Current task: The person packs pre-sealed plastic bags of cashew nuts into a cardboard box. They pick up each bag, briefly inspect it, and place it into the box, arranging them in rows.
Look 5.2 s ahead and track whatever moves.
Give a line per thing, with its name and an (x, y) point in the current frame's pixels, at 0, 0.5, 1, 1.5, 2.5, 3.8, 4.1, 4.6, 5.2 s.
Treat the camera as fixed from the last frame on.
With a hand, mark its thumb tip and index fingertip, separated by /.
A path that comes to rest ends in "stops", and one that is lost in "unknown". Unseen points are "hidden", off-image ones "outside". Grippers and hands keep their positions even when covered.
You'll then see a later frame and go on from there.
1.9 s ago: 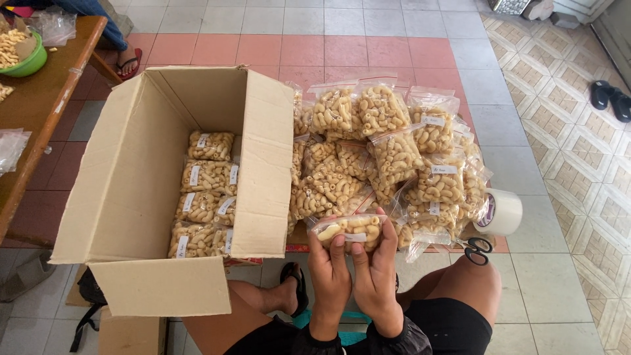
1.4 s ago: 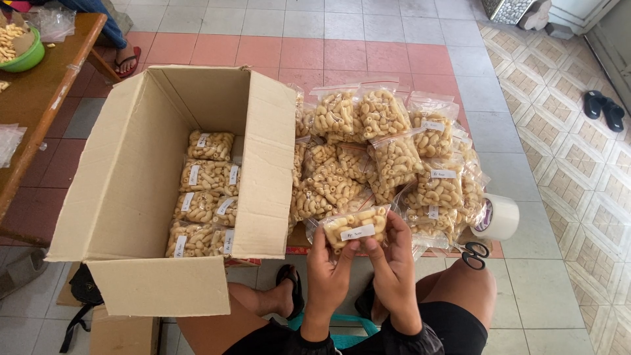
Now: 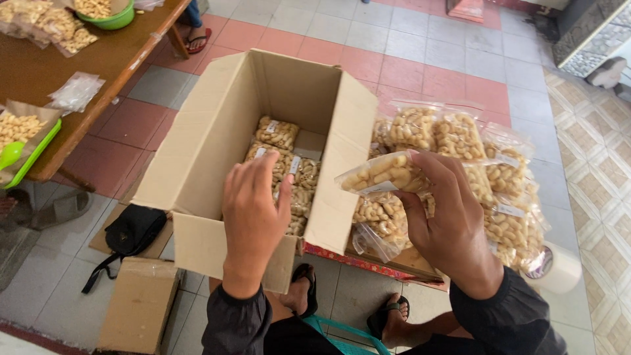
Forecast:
labeled clear bag of cashews: (383, 176) (278, 118) (300, 139) (306, 143) (305, 150) hidden (306, 144) stops
left hand: (288, 177)/(277, 155) (273, 175)/(238, 153) (272, 176)/(240, 157) (274, 173)/(238, 153) (271, 172)/(241, 154) (258, 189)/(246, 156) (262, 187)/(245, 155) (254, 187)/(248, 161) (266, 174)/(258, 156)
right hand: (405, 187)/(414, 158) (296, 120)/(277, 93) (303, 130)/(307, 132) (314, 132)/(315, 133) (307, 136)/(311, 139) (293, 158)/(294, 164) (277, 137)/(270, 146) (298, 148)/(297, 150) (474, 204)/(469, 208)

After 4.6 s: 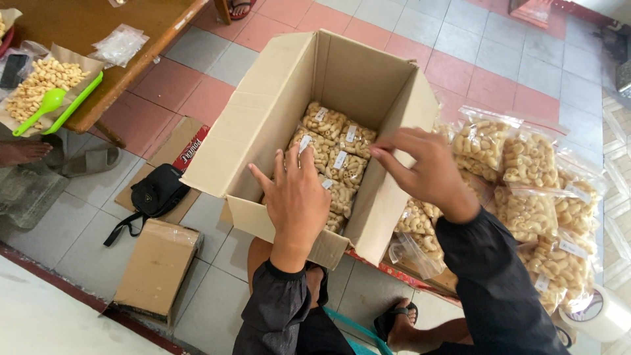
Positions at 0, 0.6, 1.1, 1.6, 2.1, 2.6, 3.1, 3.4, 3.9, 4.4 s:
labeled clear bag of cashews: (480, 144) (480, 144) (480, 144) (480, 144) (481, 136) (492, 177) (461, 219) (493, 246) (513, 285) (509, 281)
large open cardboard box: (317, 148) (317, 148) (307, 153) (312, 147) (317, 153) (322, 155) (329, 167) stops
left hand: (312, 182)/(310, 154) (328, 172)/(322, 150) (391, 210)/(395, 176) (388, 212)/(394, 175) (389, 212)/(393, 176) (389, 212)/(400, 179) (428, 205)/(425, 177) (491, 238)/(496, 223) (518, 279)/(511, 265) (514, 275)/(492, 287)
right hand: (371, 151)/(369, 152) (550, 242)/(542, 245) (587, 284)/(580, 280) (525, 213)/(543, 203) (461, 155)/(460, 139) (499, 192)/(525, 168) (491, 237)/(495, 200) (497, 260)/(500, 228) (511, 306)/(519, 272) (516, 286)/(509, 290)

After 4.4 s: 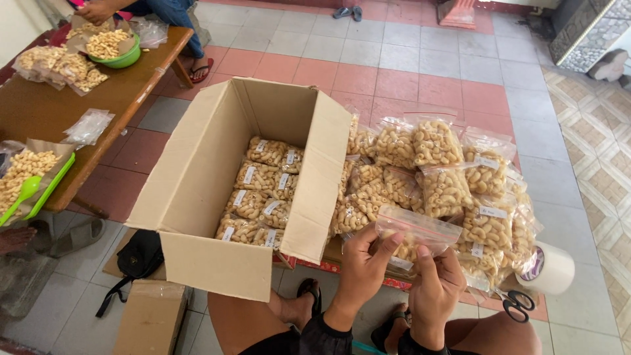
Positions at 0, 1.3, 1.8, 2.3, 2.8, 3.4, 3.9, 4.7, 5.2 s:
labeled clear bag of cashews: (410, 245) (396, 261) (393, 262) (392, 261) (393, 261) (391, 260) (380, 252) (386, 262) (385, 264)
left hand: (400, 235)/(393, 252) (381, 248)/(378, 258) (375, 246)/(374, 258) (374, 245)/(372, 258) (376, 247)/(376, 257) (373, 247)/(373, 259) (365, 250)/(365, 256) (368, 252)/(367, 261) (369, 253)/(370, 259)
right hand: (424, 248)/(421, 254) (421, 242)/(420, 237) (408, 243)/(412, 239) (418, 243)/(424, 239) (418, 243)/(425, 237) (400, 249)/(409, 234) (378, 251)/(393, 233) (410, 243)/(400, 241) (408, 246)/(406, 250)

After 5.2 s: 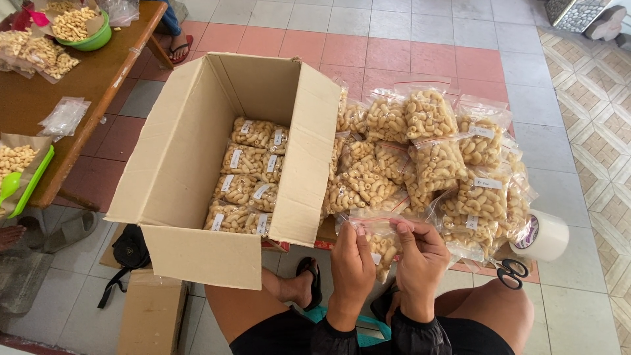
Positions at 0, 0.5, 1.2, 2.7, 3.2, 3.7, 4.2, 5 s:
left hand: (362, 233)/(364, 239) (358, 232)/(361, 241) (349, 230)/(351, 239) (361, 233)/(361, 244) (360, 229)/(377, 230) (363, 231)/(380, 235) (376, 236)/(377, 235) (350, 229)/(370, 219)
right hand: (401, 224)/(400, 228) (380, 231)/(393, 212) (390, 226)/(393, 219) (411, 222)/(418, 220) (413, 227)/(425, 226) (388, 236)/(413, 216) (385, 237)/(400, 217) (405, 229)/(399, 223)

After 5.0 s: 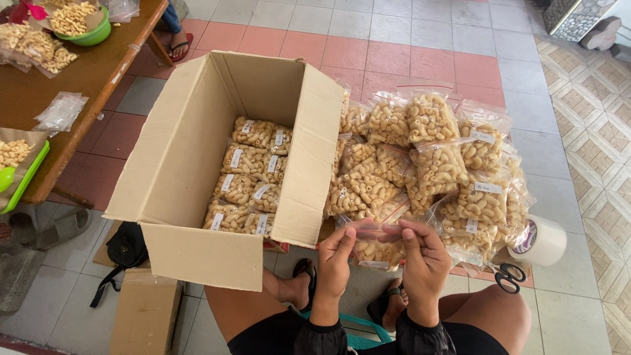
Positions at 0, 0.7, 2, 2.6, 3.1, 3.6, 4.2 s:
labeled clear bag of cashews: (377, 248) (377, 242) (368, 254) (404, 227) (406, 222) (391, 220) (391, 223)
left hand: (352, 229)/(372, 219) (352, 227)/(366, 238) (338, 214)/(342, 218) (388, 231)/(378, 201) (396, 237)/(373, 200) (382, 235)/(358, 202) (380, 233)/(360, 204)
right hand: (407, 230)/(400, 224) (390, 233)/(403, 214) (354, 285)/(364, 224) (397, 245)/(429, 215) (403, 236)/(426, 218) (397, 236)/(407, 214) (406, 238)/(411, 216)

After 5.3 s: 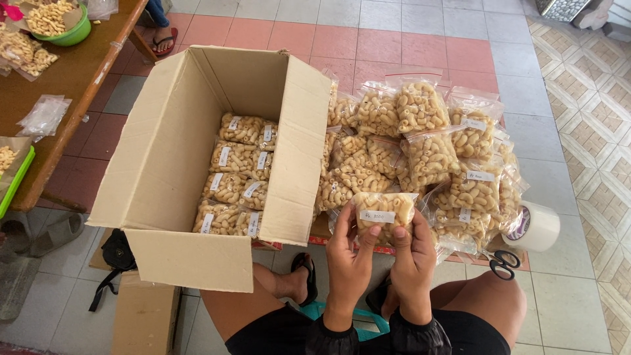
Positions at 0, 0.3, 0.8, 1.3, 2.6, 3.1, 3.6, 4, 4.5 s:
labeled clear bag of cashews: (383, 216) (382, 222) (380, 228) (378, 231) (374, 215) (374, 216) (410, 207) (419, 201) (323, 158)
left hand: (376, 229)/(352, 201) (346, 221)/(348, 203) (349, 223)/(351, 213) (342, 221)/(347, 214) (371, 230)/(345, 199) (368, 236)/(345, 209) (353, 246)/(351, 223) (255, 213)/(249, 198) (183, 197)/(141, 185)
right hand: (401, 227)/(404, 207) (405, 230)/(402, 209) (407, 232)/(397, 214) (406, 235)/(397, 214) (382, 230)/(393, 203) (380, 232)/(398, 207) (413, 226)/(428, 205) (425, 220)/(443, 204) (329, 180)/(354, 150)

